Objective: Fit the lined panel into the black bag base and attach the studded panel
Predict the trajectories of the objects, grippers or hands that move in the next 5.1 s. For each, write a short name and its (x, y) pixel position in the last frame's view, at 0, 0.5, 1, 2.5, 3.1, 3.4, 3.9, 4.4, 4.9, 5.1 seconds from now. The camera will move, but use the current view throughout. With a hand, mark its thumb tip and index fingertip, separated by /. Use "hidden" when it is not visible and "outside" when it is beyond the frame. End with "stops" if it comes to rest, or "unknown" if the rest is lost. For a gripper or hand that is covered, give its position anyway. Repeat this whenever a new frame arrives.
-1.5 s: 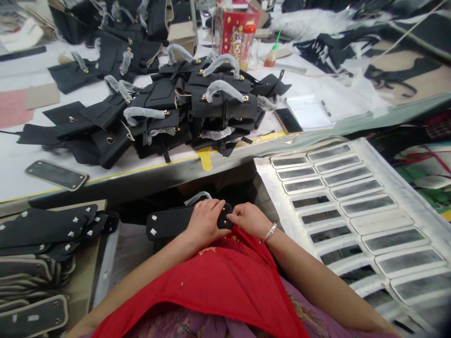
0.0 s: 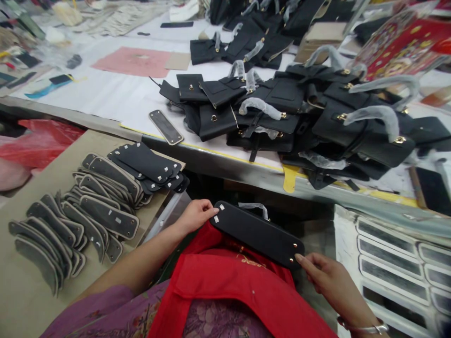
left hand: (219, 210)/(212, 216) (219, 209)/(212, 215) (217, 211)/(210, 215) (289, 274)/(304, 244) (292, 274)/(306, 246) (291, 253)/(297, 225) (217, 213)/(212, 211) (217, 209)/(210, 210) stops
right hand: (296, 256)/(306, 274) (295, 254)/(306, 274) (293, 255)/(306, 274) (303, 261)/(309, 277) (303, 264)/(310, 276) (301, 261)/(309, 268) (236, 241)/(244, 211) (219, 229)/(228, 204) (214, 228)/(226, 202) (214, 226)/(226, 201)

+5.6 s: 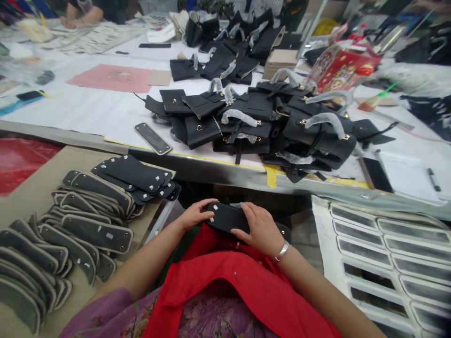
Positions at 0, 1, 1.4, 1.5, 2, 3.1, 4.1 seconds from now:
black bag with plastic-wrapped handle: (244, 207) (244, 207) (244, 207) (244, 207) (244, 207) (251, 215) (252, 216)
left hand: (214, 213)/(217, 201) (212, 204)/(208, 208) (237, 224)/(236, 200) (245, 236)/(243, 208) (248, 233)/(241, 211) (257, 247)/(260, 218) (259, 246)/(256, 217)
right hand: (233, 229)/(239, 204) (212, 225)/(218, 201) (256, 224)/(265, 211) (257, 224)/(265, 216) (259, 222)/(267, 225) (278, 243)/(284, 226) (258, 227)/(268, 223)

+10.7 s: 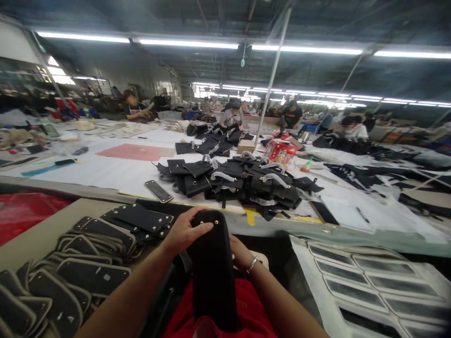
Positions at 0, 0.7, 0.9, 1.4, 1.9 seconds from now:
black studded base panel: (213, 272) (239, 288) (243, 290) (260, 289) (261, 288)
black bag with plastic-wrapped handle: (203, 274) (223, 289) (227, 290) (238, 284) (242, 284)
left hand: (212, 224)/(211, 213) (236, 223)/(237, 221) (243, 224)/(242, 223) (245, 223)/(239, 227) (256, 237)/(244, 246)
right hand: (219, 235)/(216, 236) (246, 237)/(247, 245) (250, 233)/(254, 244) (271, 230)/(268, 244) (269, 243)/(265, 253)

